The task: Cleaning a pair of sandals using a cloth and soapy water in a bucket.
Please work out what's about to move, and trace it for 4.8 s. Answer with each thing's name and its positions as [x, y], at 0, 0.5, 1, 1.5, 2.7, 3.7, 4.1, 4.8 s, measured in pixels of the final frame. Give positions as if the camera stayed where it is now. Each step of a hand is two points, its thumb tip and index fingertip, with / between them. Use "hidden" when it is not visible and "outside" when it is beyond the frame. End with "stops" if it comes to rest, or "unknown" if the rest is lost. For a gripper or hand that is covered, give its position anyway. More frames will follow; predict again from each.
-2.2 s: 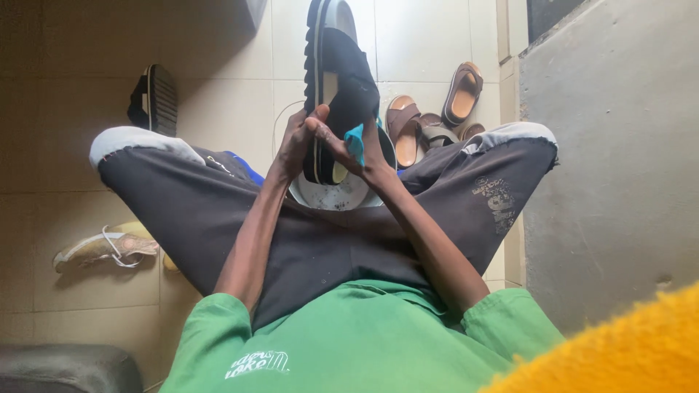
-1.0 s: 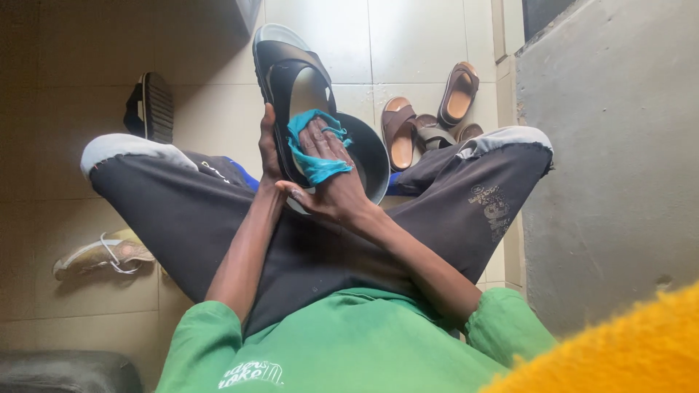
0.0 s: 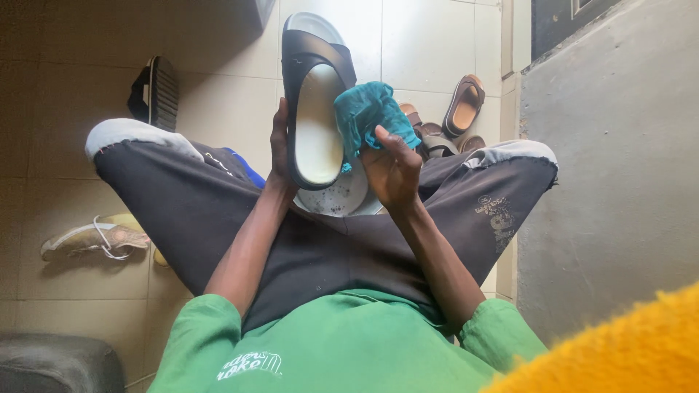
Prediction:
black cross-strap sandal: [317, 100] [318, 97] [323, 93] [342, 109] [341, 138] [339, 135] [354, 138] [332, 127]
teal cloth: [371, 116] [378, 113] [394, 106] [419, 95] [368, 89] [373, 89] [409, 85] [407, 101]
left hand: [281, 101]/[325, 99] [282, 99]/[324, 95] [305, 116]/[336, 114] [328, 127]/[335, 116] [323, 135]/[349, 131] [322, 137]/[349, 142] [324, 132]/[361, 133] [301, 112]/[358, 120]
right hand: [383, 131]/[367, 112] [403, 121]/[391, 102] [434, 112]/[413, 78] [433, 109]/[429, 65] [353, 113]/[374, 63] [357, 119]/[372, 65] [420, 93]/[415, 63] [433, 103]/[429, 68]

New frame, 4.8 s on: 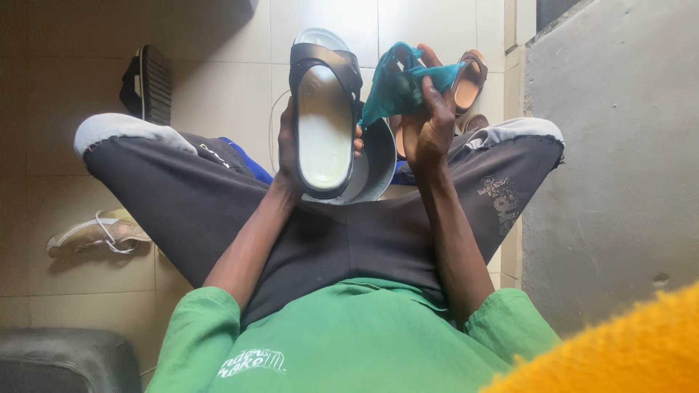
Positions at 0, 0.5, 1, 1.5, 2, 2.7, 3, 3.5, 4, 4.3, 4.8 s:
black cross-strap sandal: [324, 114] [314, 87] [303, 88] [290, 79] [285, 82] [324, 97] [323, 96] [331, 104] [354, 120] [353, 124] [363, 132]
teal cloth: [402, 83] [321, 131] [335, 128] [338, 141] [341, 154] [353, 77] [355, 76] [367, 86] [394, 65] [394, 62] [412, 94]
left hand: [291, 98]/[352, 105] [288, 95]/[326, 93] [283, 94]/[320, 90] [289, 82]/[300, 86] [289, 88]/[289, 81] [336, 128]/[300, 84] [337, 126]/[304, 92] [338, 135]/[309, 92] [354, 153]/[340, 106] [351, 157]/[338, 109] [341, 157]/[354, 136]
right hand: [430, 84]/[425, 46] [287, 159]/[317, 110] [288, 163]/[311, 112] [347, 129]/[337, 95] [344, 133]/[341, 120] [346, 93]/[344, 88] [342, 98]/[343, 92] [353, 106]/[353, 106] [397, 65]/[397, 64] [397, 62]/[397, 61] [408, 60]/[404, 65]

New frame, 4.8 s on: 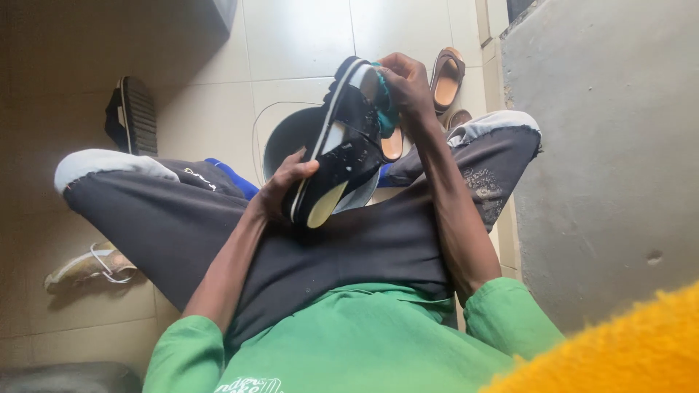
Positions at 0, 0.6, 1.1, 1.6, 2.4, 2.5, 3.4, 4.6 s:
black cross-strap sandal: [341, 142] [301, 130] [292, 117] [293, 116] [294, 120] [291, 117] [275, 113] [276, 112]
teal cloth: [384, 100] [355, 116] [333, 137] [338, 138] [335, 158] [334, 150] [304, 133] [319, 161]
left hand: [320, 170]/[334, 147] [272, 124]/[328, 125] [257, 115]/[319, 123] [258, 115]/[318, 118] [258, 111]/[318, 118] [255, 112]/[316, 119] [307, 158]/[294, 124] [311, 154]/[295, 125]
right hand: [377, 68]/[374, 73] [363, 76]/[358, 76] [333, 103]/[336, 101] [335, 94]/[342, 98] [336, 100]/[338, 99] [334, 104]/[336, 103] [305, 135]/[303, 128] [313, 131]/[314, 125]

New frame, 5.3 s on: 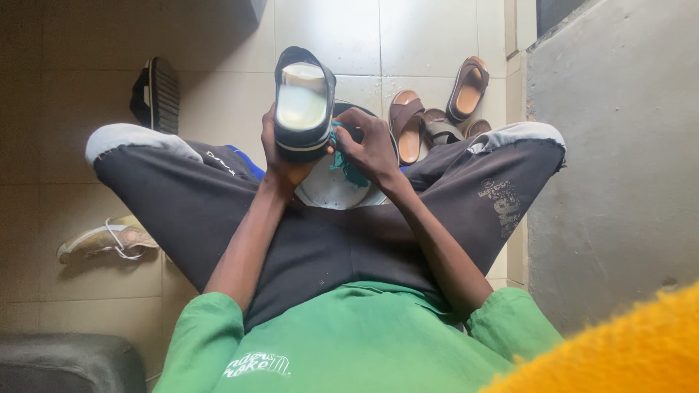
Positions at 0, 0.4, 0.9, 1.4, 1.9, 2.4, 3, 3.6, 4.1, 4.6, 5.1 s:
black cross-strap sandal: [304, 104] [276, 100] [271, 97] [283, 82] [308, 86] [324, 101] [346, 125] [353, 128] [357, 130] [358, 130] [363, 137]
teal cloth: [343, 157] [335, 168] [316, 143] [313, 132] [330, 167] [346, 164] [373, 148] [383, 72] [398, 81] [405, 84] [410, 100]
left hand: [279, 106]/[321, 109] [254, 107]/[289, 94] [268, 101]/[287, 99] [307, 101]/[289, 92] [308, 108]/[284, 94] [326, 118]/[298, 94] [343, 142]/[324, 115] [346, 147]/[332, 115] [349, 154]/[334, 119] [352, 155]/[337, 118] [347, 162]/[343, 124]
right hand: [336, 127]/[336, 124] [328, 135]/[331, 127] [320, 140]/[322, 134] [318, 133]/[321, 129] [313, 118]/[316, 116] [339, 94]/[341, 93] [374, 61]/[377, 65] [387, 61]/[388, 63] [404, 63]/[404, 65] [409, 59]/[409, 67] [413, 55]/[407, 62]

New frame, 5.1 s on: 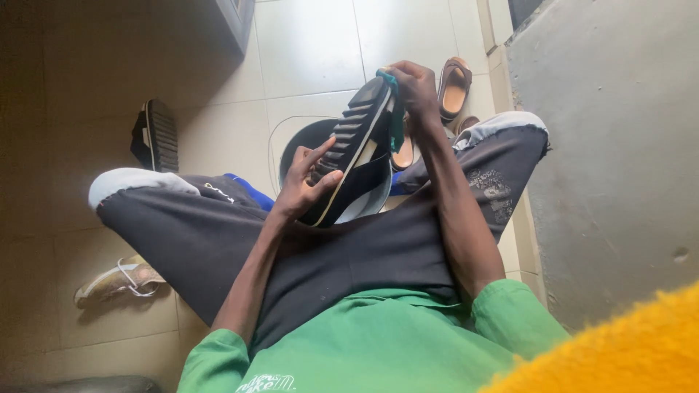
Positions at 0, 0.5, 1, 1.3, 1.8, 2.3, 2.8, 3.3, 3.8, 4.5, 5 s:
black cross-strap sandal: [352, 151] [352, 149] [323, 129] [319, 125] [295, 98] [265, 95] [258, 91] [269, 92] [270, 89] [254, 90] [264, 89]
teal cloth: [394, 109] [401, 112] [356, 144] [355, 145] [344, 155] [319, 162] [313, 177] [313, 177] [314, 169] [299, 183] [335, 177]
left hand: [339, 176]/[331, 140] [321, 170]/[344, 164] [290, 134]/[330, 130] [284, 130]/[324, 128] [268, 125]/[298, 147] [238, 124]/[272, 114] [232, 128]/[269, 126] [242, 126]/[279, 114] [248, 119]/[290, 114] [226, 124]/[268, 119] [247, 121]/[226, 96]
right hand: [391, 66]/[386, 74] [391, 86]/[387, 95] [361, 114]/[360, 119] [356, 112]/[362, 112] [337, 135]/[332, 123] [312, 137]/[317, 134] [308, 157]/[307, 160] [320, 135]/[307, 155] [322, 130]/[306, 142] [294, 174]/[290, 148] [318, 157]/[321, 139]

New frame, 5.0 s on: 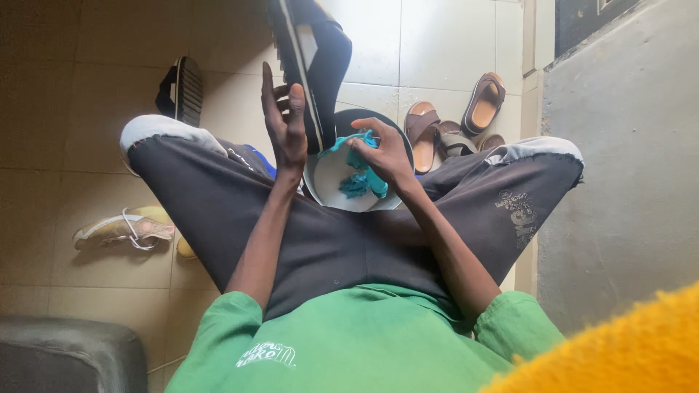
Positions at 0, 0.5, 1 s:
black cross-strap sandal: [311, 66] [395, 83] [391, 85]
teal cloth: [363, 166] [377, 175] [384, 172]
left hand: [291, 94]/[271, 66] [383, 142]/[352, 90] [311, 101]/[314, 92]
right hand: [350, 143]/[355, 126] [380, 119]/[377, 113] [398, 112]/[382, 105]

